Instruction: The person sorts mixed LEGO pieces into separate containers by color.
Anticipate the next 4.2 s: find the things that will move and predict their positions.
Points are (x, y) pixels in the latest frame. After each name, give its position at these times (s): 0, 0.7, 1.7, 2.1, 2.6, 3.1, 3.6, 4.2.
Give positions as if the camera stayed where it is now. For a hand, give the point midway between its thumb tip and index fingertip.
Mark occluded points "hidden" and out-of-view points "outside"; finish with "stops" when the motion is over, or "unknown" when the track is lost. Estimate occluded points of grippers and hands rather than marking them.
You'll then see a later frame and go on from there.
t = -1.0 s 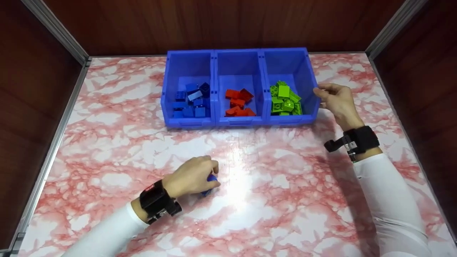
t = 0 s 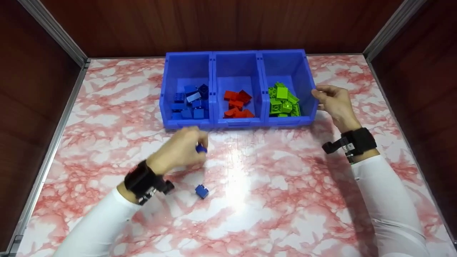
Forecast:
small blue LEGO brick: (202, 191) (202, 191) (202, 191) (203, 191) (205, 188) (194, 144) (184, 101) hidden
left hand: (209, 152) (192, 105) (210, 155) (210, 193) (209, 188) (202, 148) (191, 101) (193, 99)

